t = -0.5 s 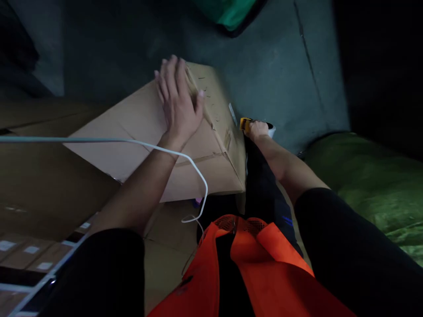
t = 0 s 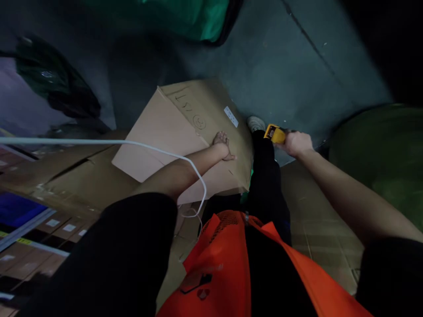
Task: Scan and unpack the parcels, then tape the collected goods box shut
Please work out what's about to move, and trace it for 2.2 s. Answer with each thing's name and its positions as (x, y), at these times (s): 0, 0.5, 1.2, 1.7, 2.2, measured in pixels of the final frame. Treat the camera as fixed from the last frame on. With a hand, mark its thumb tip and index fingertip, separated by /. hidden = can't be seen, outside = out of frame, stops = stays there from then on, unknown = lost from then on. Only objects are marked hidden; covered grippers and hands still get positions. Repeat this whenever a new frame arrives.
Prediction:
brown cardboard box: (188, 141) (168, 153) (161, 178) stops
yellow tape dispenser: hidden (289, 157) (183, 229) (187, 228) (188, 217)
left hand: (238, 158)/(230, 139) (224, 174)/(233, 169) (176, 219)/(179, 222) (91, 126)/(101, 123) unknown

